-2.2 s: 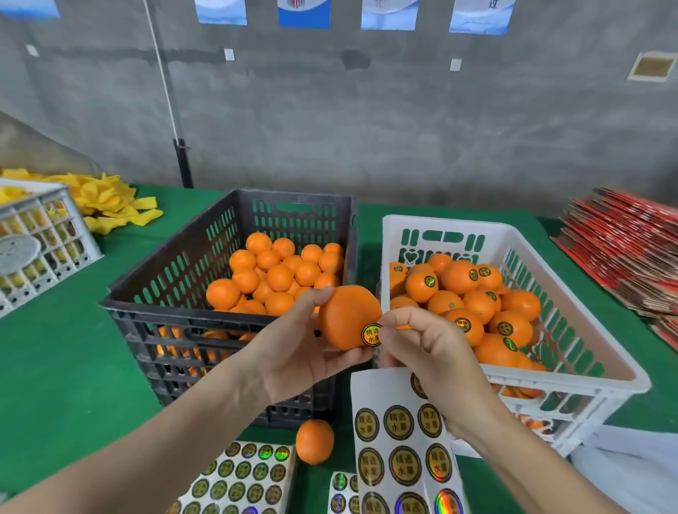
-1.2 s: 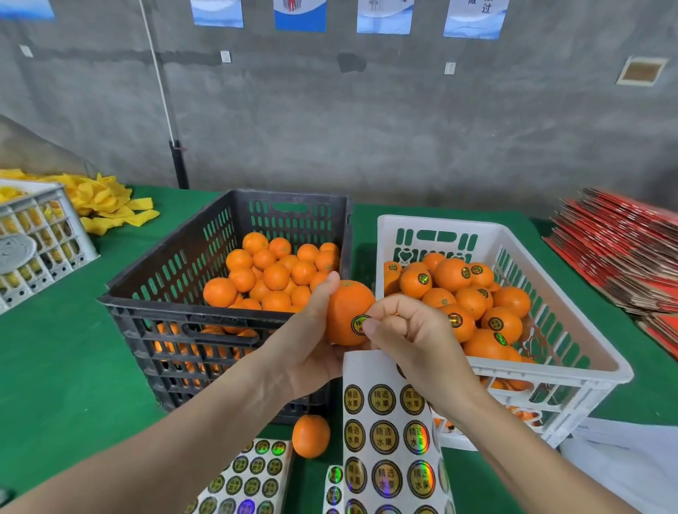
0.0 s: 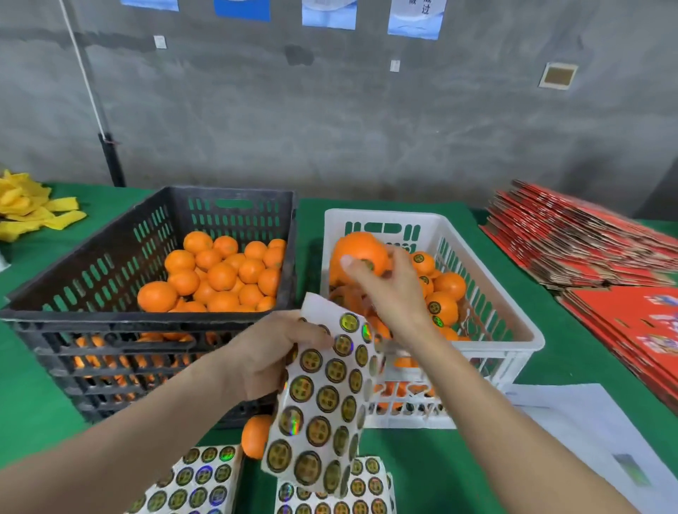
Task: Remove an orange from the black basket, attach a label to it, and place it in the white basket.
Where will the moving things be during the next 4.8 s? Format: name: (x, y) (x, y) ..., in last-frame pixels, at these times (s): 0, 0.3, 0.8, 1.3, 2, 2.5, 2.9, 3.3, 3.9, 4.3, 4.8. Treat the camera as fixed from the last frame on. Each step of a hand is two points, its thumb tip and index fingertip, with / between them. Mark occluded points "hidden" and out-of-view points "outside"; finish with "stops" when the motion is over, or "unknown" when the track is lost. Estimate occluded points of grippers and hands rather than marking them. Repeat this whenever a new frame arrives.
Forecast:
orange: (359, 258) (411, 288) (478, 328) hidden hidden hidden hidden hidden hidden hidden hidden
orange: hidden hidden hidden hidden hidden hidden hidden hidden (250, 234) (216, 229) (257, 261)
sheet of round stickers: (321, 397) (313, 380) (329, 379) (304, 424) (297, 447) outside (246, 436) stops
round gold sticker: hidden hidden hidden (334, 332) (320, 339) (303, 309) (268, 264) (265, 236) (256, 233) (247, 231) (268, 262)
left hand: (335, 355)/(352, 342) (308, 330)/(338, 330) (324, 331)/(355, 328) (324, 328)/(336, 340) (300, 338)/(322, 355) (290, 443)/(280, 459) (219, 275)/(222, 293) unknown
right hand: (343, 258)/(367, 245) (440, 279)/(482, 273) (446, 307)/(463, 288) (336, 336)/(339, 330) (324, 338)/(331, 345) (312, 343)/(304, 312) (279, 291)/(271, 270) (274, 260)/(265, 240) (275, 254)/(270, 233) (249, 233)/(247, 234) (268, 259)/(273, 264)

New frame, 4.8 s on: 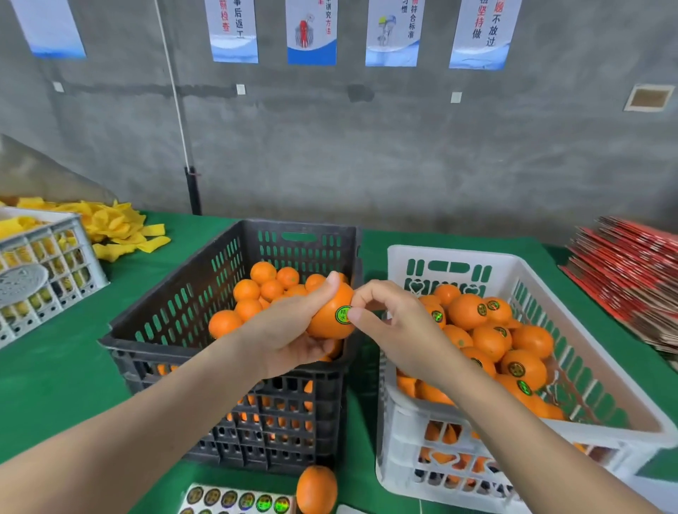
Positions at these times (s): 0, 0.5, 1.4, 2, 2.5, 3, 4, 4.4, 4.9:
orange: (332, 311) (343, 323) (405, 288) stops
orange: hidden hidden hidden hidden (309, 272) (297, 347) (368, 504) (355, 494) (354, 488)
sheet of round stickers: (352, 510) (352, 510) (352, 510) (352, 510) (352, 510) (352, 510) outside outside outside
round gold sticker: (344, 315) (358, 327) hidden hidden hidden hidden hidden hidden hidden
left hand: (343, 277)/(351, 303) (358, 293)/(371, 315) (269, 249)/(290, 268) unknown
right hand: (344, 311)/(350, 318) (355, 321)/(364, 318) (403, 298)/(411, 275) (331, 285)/(324, 273) (344, 295)/(329, 285) (345, 354)/(335, 333) (385, 491)/(382, 484) (373, 480)/(372, 472) (385, 490)/(385, 484)

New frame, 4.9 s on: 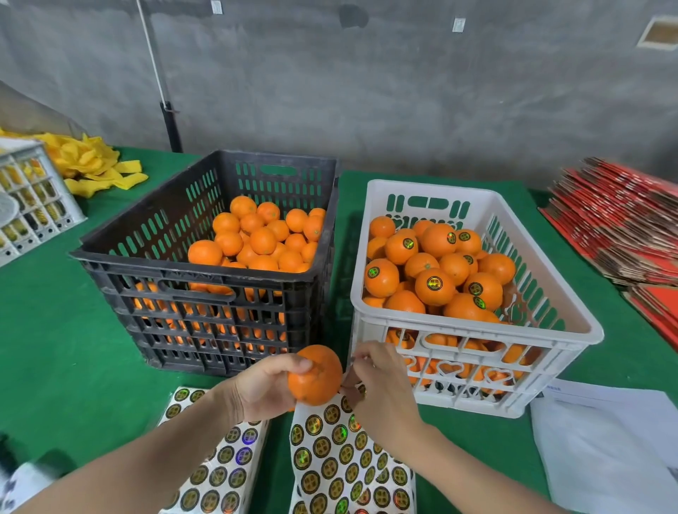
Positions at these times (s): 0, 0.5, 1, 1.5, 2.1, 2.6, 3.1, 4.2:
orange: (315, 374) (313, 385) (336, 327) (348, 315) (404, 240) (392, 217) (385, 224) (385, 224)
orange: hidden hidden hidden hidden hidden hidden (241, 239) (298, 257)
sheet of round stickers: (334, 450) (337, 458) (336, 442) (336, 442) (336, 442) hidden hidden (345, 460)
round gold sticker: hidden (356, 354) (358, 334) (365, 321) (420, 244) (394, 213) (382, 217) (382, 217)
left hand: (314, 379)/(339, 370) (321, 409)/(335, 375) (341, 314)/(362, 307) (355, 302)/(360, 298) (347, 209)/(359, 236) (236, 219)/(242, 225) (240, 252)/(251, 237) (326, 302)/(316, 245)
right hand: (347, 383)/(348, 379) (360, 356)/(357, 359) (360, 332)/(365, 337) (359, 319)/(372, 314) (383, 260)/(398, 214) (390, 225)/(395, 206) (297, 202)/(292, 191) (364, 412)/(361, 405)

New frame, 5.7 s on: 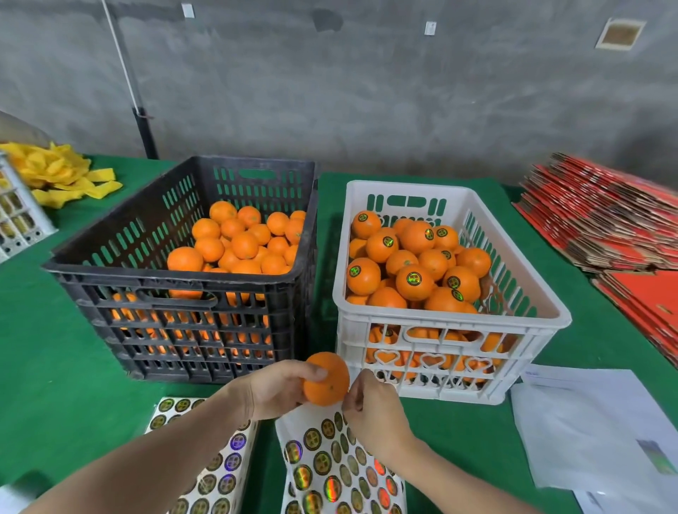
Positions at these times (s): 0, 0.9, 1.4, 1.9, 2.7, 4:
orange: (325, 378) (319, 365) (327, 361) (360, 329) (451, 233) (456, 236)
sheet of round stickers: (334, 461) (325, 455) (325, 455) (325, 455) (325, 455) (322, 472)
round gold sticker: hidden (336, 371) (338, 367) (366, 328) hidden hidden
left hand: (330, 385)/(342, 378) (324, 376)/(333, 349) (334, 370)/(336, 350) (353, 310)/(373, 319) (369, 266)/(376, 260) (330, 402)/(328, 406)
right hand: (347, 394)/(350, 401) (335, 363)/(342, 371) (333, 360)/(346, 364) (338, 355)/(340, 291) (451, 248)/(456, 212) (344, 398)/(335, 389)

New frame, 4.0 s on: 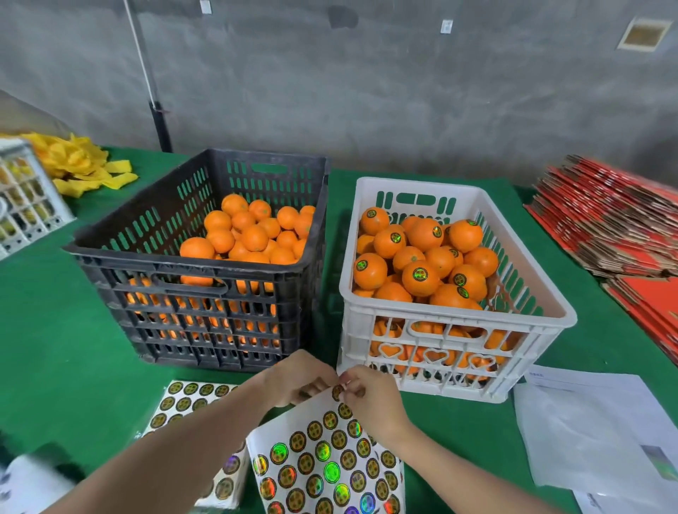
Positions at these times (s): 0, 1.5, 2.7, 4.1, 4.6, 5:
orange: hidden hidden hidden (318, 244) (323, 258) (339, 250)
sheet of round stickers: (323, 458) (328, 452) hidden (337, 399) stops
round gold sticker: (339, 393) (347, 384) (268, 233) (330, 237) (334, 246) (355, 236)
left hand: (333, 391)/(331, 395) (343, 385)/(340, 395) (228, 304)/(234, 296) (316, 258)/(321, 211) (319, 261)/(322, 229) unknown
right hand: (347, 389)/(339, 380) (352, 383)/(351, 385) (274, 234)/(270, 231) (331, 233)/(331, 236) (332, 238)/(347, 205) (327, 263)/(338, 210)

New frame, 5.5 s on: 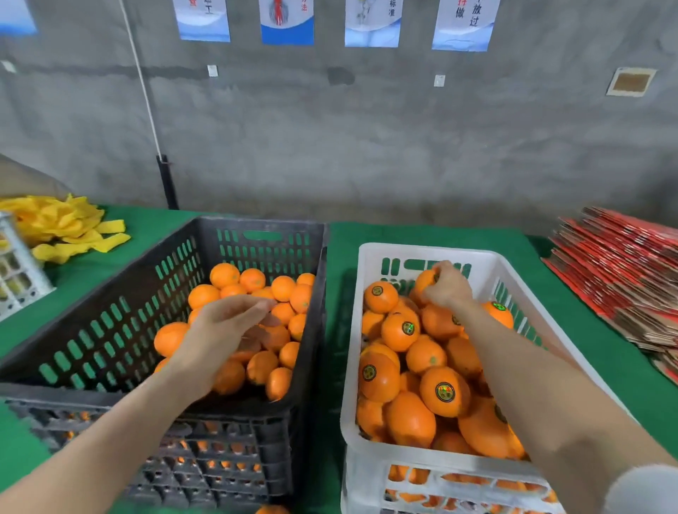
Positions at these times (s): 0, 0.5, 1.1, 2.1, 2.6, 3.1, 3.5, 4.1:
orange: (428, 285) (424, 285) (440, 293) stops
orange: (172, 339) (172, 339) (172, 339) (172, 339) (172, 339) (172, 339) (177, 344) (238, 280)
round gold sticker: hidden hidden hidden outside outside (222, 333) (246, 312) (287, 276)
left hand: (262, 304)/(273, 308) (267, 316)/(276, 321) outside outside outside (181, 315)/(191, 307) (187, 367)/(189, 354) (226, 255)/(258, 267)
right hand: (427, 290)/(435, 268) (412, 287)/(411, 268) outside outside outside (233, 356)/(224, 332) (235, 360)/(225, 333) (263, 340)/(282, 285)

